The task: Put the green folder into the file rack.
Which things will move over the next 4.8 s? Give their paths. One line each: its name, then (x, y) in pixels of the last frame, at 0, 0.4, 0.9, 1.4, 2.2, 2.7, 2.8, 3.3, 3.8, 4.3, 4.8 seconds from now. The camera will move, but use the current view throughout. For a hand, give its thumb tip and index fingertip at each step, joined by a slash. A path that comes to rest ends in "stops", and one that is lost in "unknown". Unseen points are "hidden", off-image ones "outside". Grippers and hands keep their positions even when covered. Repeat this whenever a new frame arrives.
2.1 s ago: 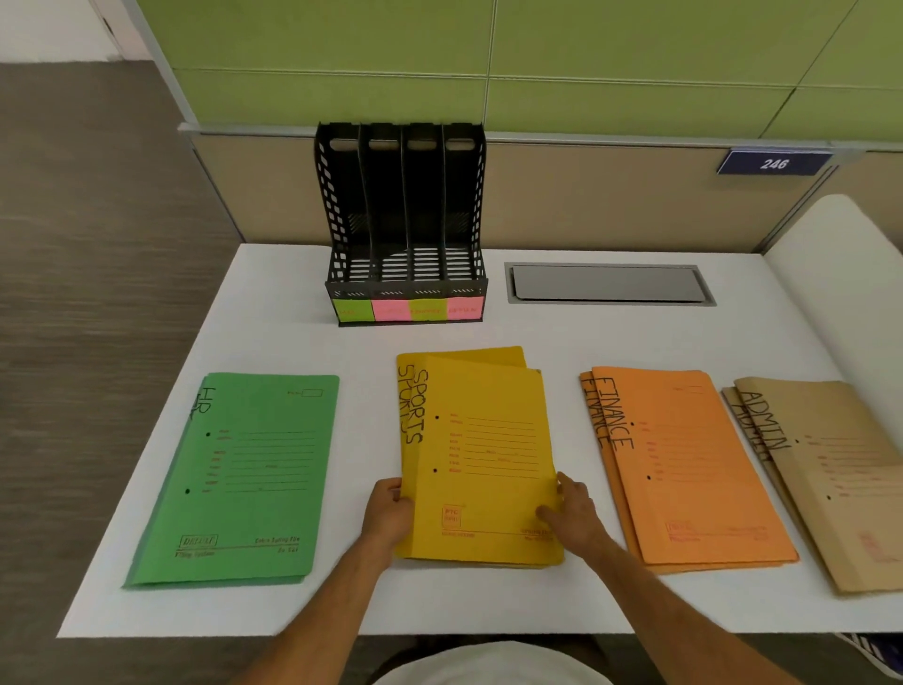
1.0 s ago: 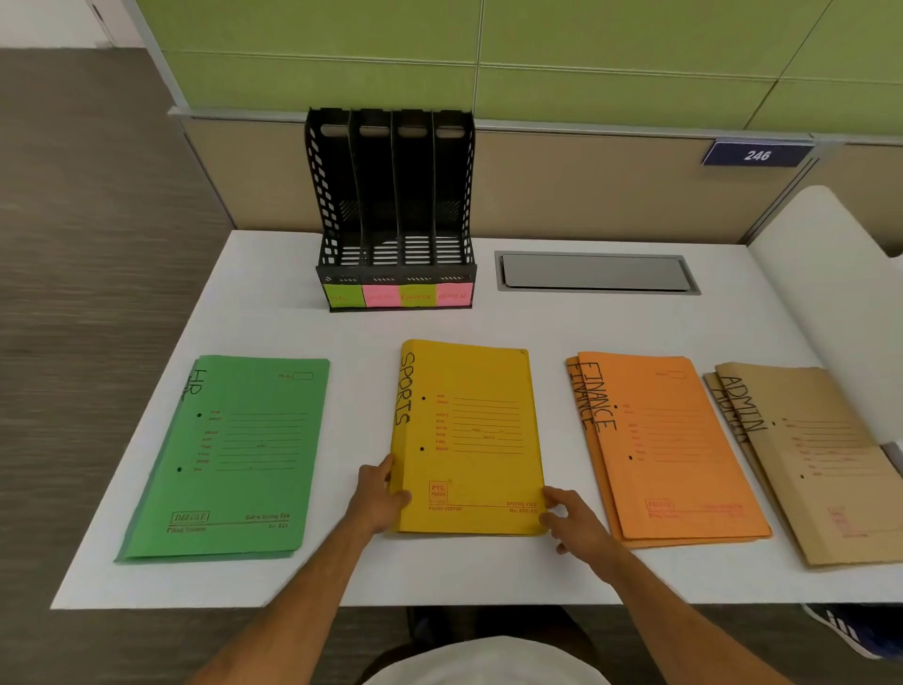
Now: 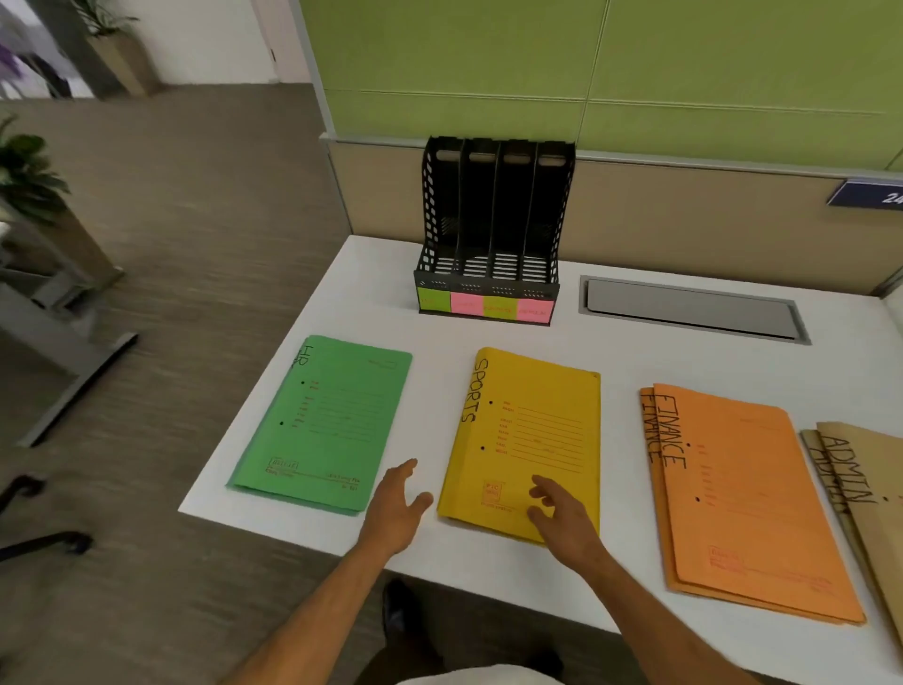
bright green HR folder: (329, 419) (329, 419) (329, 419) (324, 414) (334, 323) (382, 251) (405, 222) (450, 130) (413, 129) (407, 172) (405, 189)
left hand: (427, 495)/(413, 461) (336, 447)/(332, 418) (282, 431)/(279, 403) (275, 431)/(278, 400) (290, 336)/(298, 315) (342, 358)/(342, 323) (340, 377)/(343, 327) (342, 380)/(347, 317) (342, 379)/(347, 316) (344, 381)/(348, 318) (338, 394)/(333, 350)
right hand: (531, 510)/(535, 480) (420, 472)/(427, 444) (363, 472)/(380, 431) (367, 489)/(377, 439) (378, 352)/(380, 343) (419, 291)/(412, 281) (432, 273)/(425, 262) (456, 197)/(459, 203) (425, 193)/(432, 192) (407, 253)/(426, 249) (391, 380)/(410, 352)

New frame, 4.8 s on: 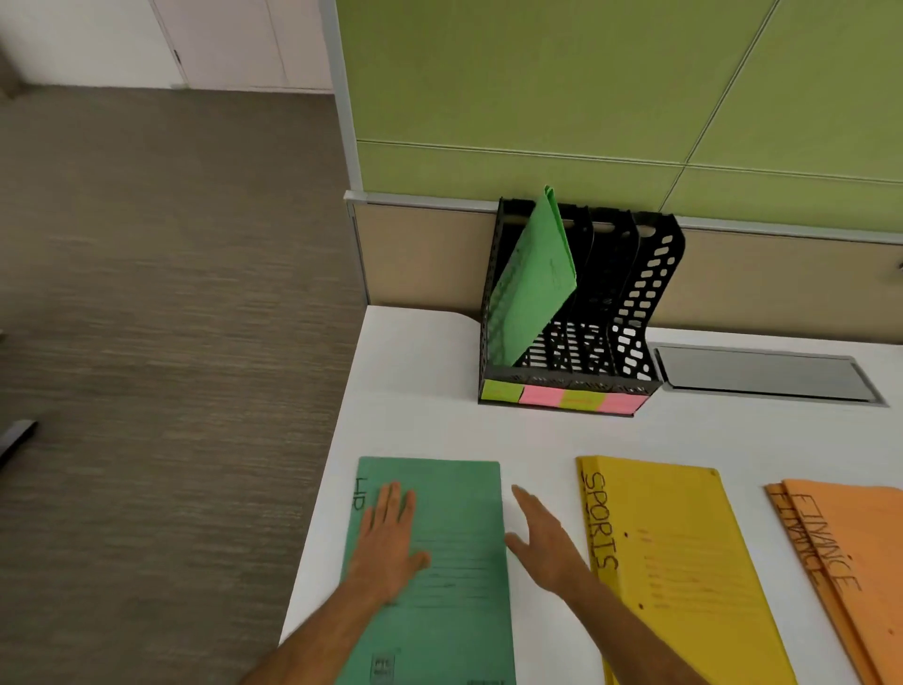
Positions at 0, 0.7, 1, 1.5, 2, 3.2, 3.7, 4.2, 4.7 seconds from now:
dark green HR folder: (430, 572) (430, 572) (426, 571) (424, 574) (470, 534) (612, 193) (537, 229) (517, 265) (534, 275)
left hand: (430, 556)/(407, 488) outside/(356, 606) (366, 655)/(340, 590) (343, 641)/(354, 609) (368, 572)/(384, 541) (425, 518)/(410, 421) (429, 518)/(410, 421) (429, 518)/(411, 422) (428, 527)/(412, 443)
right hand: (508, 533)/(519, 485) outside/(503, 637) outside/(502, 636) outside/(507, 623) (533, 547)/(522, 534) (598, 241)/(598, 235) (530, 273)/(542, 259) (515, 332)/(521, 337) (549, 399)/(543, 394)

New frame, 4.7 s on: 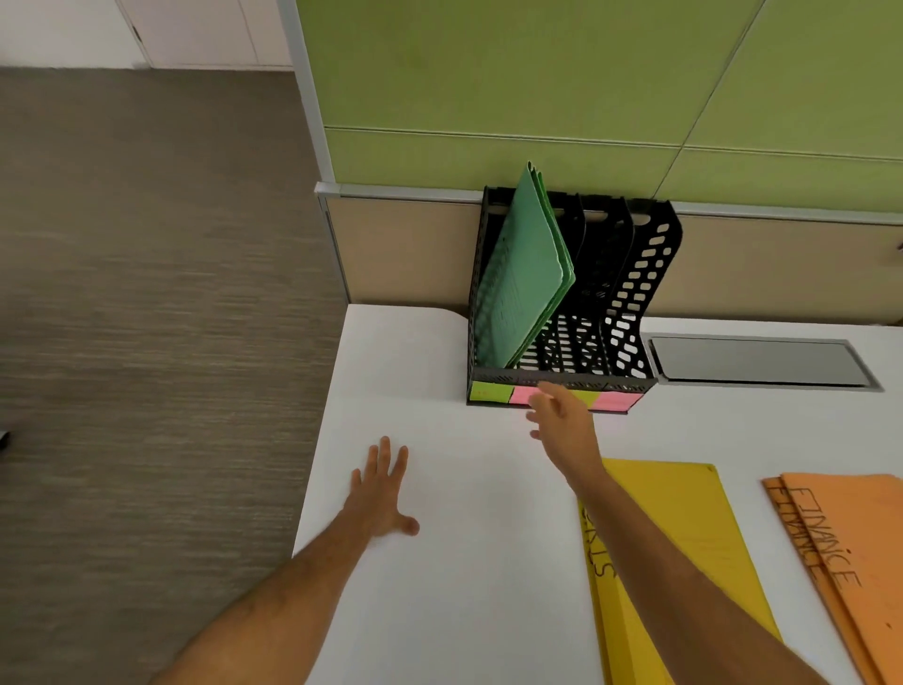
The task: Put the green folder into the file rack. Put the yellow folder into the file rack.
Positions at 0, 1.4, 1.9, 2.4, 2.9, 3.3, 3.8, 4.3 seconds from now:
yellow SPORTS folder: (684, 572) (684, 572) (665, 578) (670, 581) (654, 574) (602, 564) (616, 571) (725, 462)
left hand: (419, 543)/(399, 453) outside/(599, 638) outside/(611, 632) outside/(627, 649) (605, 667)/(601, 634) (506, 638)/(510, 604) (494, 595)/(494, 559) (479, 544)/(456, 490)
right hand: (542, 408)/(536, 401) outside/(768, 660) outside/(762, 669) outside/(765, 669) (782, 679)/(776, 629) (719, 622)/(699, 607) (712, 609)/(687, 557) (797, 510)/(773, 481)

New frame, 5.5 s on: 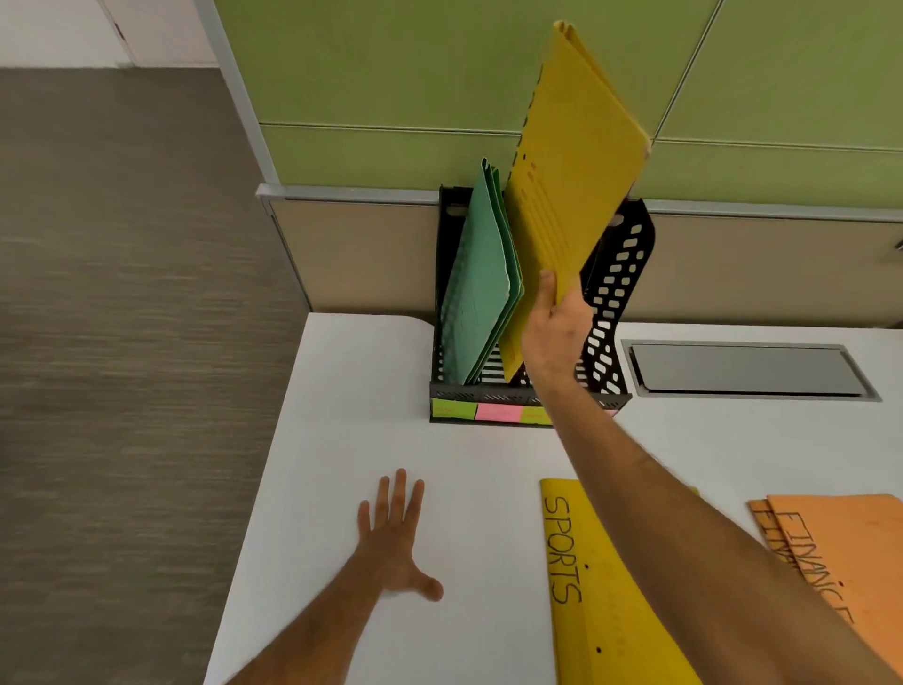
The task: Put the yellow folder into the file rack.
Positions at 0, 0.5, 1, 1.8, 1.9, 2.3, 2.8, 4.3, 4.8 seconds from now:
yellow SPORTS folder: (567, 198) (517, 208) (530, 211) (516, 259) (508, 264) stops
yellow SPORTS folder: (621, 600) (621, 600) (621, 600) (621, 600) (621, 600) (621, 600) (621, 600) (622, 592) (587, 558)
left hand: (443, 598)/(414, 482) (443, 596)/(414, 482) (444, 594)/(415, 482) (442, 594)/(414, 482) (442, 593)/(414, 482) (439, 625)/(411, 517) outside/(479, 618) outside outside/(545, 662)
right hand: (553, 271)/(539, 288) (499, 298)/(513, 268) (520, 307)/(524, 274) (486, 366)/(489, 347) (488, 393)/(496, 361) (630, 619)/(642, 563) outside outside (745, 678)/(721, 642)

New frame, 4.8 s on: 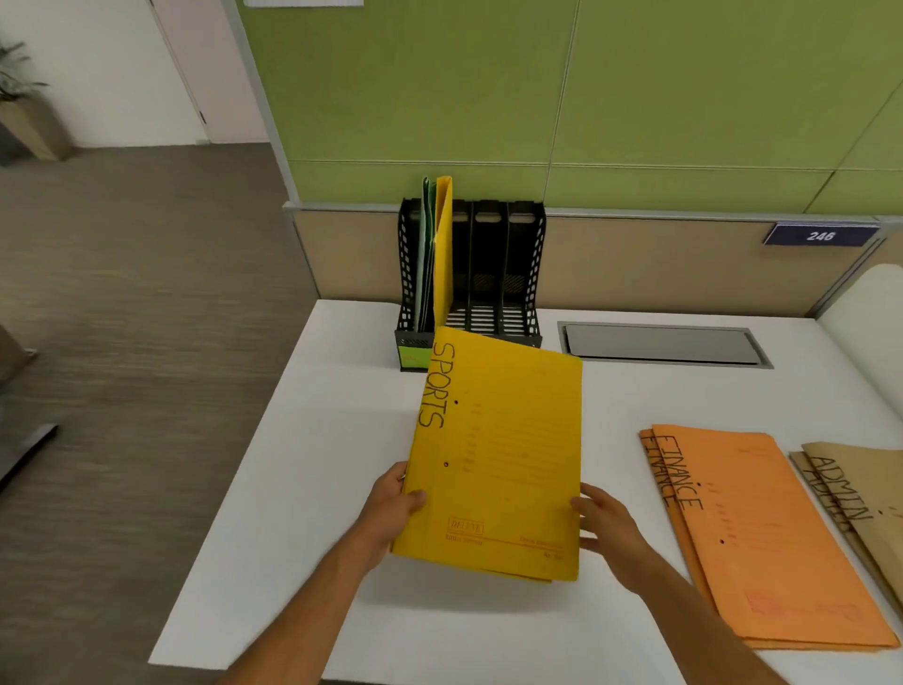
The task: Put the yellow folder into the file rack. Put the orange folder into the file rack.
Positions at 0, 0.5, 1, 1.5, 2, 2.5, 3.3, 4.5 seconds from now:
yellow SPORTS folder: (497, 455) (458, 466) (506, 410) (554, 299) (496, 199) (464, 194) (457, 253) (457, 253)
left hand: (424, 494)/(430, 471) (363, 489)/(372, 466) (384, 451)/(379, 419) (389, 457)/(391, 406) (403, 464)/(391, 400) (403, 463)/(391, 401) (399, 472)/(384, 419) (552, 626)/(526, 561)
right hand: (573, 499)/(569, 487) (487, 476)/(491, 465) (515, 411)/(526, 403) (537, 310)/(545, 303) (490, 227)/(490, 226) (442, 253)/(457, 233) (463, 373)/(474, 351) (611, 653)/(624, 598)

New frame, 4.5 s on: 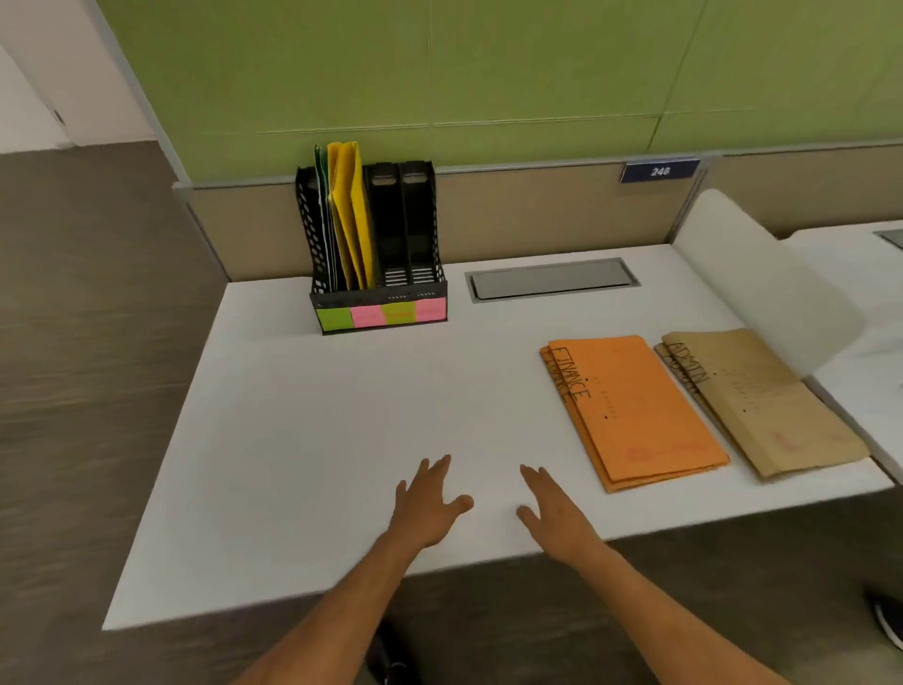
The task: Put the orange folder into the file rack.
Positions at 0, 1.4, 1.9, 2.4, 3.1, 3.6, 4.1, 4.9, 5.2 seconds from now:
orange FINANCE folder: (634, 405) (634, 405) (616, 415) (614, 407) (505, 394) (470, 390) (448, 385) (479, 340) (492, 294)
left hand: (474, 495)/(450, 456) (601, 441)/(578, 415) (638, 445)/(609, 423) (618, 439)/(617, 426) (454, 445)/(464, 429) (390, 440)/(403, 427) (351, 416)/(364, 408) (344, 392)/(338, 364) (354, 400)/(342, 361)
right hand: (524, 506)/(531, 466) (681, 457)/(687, 430) (708, 451)/(690, 454) (698, 432)/(685, 420) (583, 406)/(572, 402) (518, 389)/(508, 391) (467, 379)/(468, 378) (459, 337)/(471, 333) (450, 285)/(468, 286)

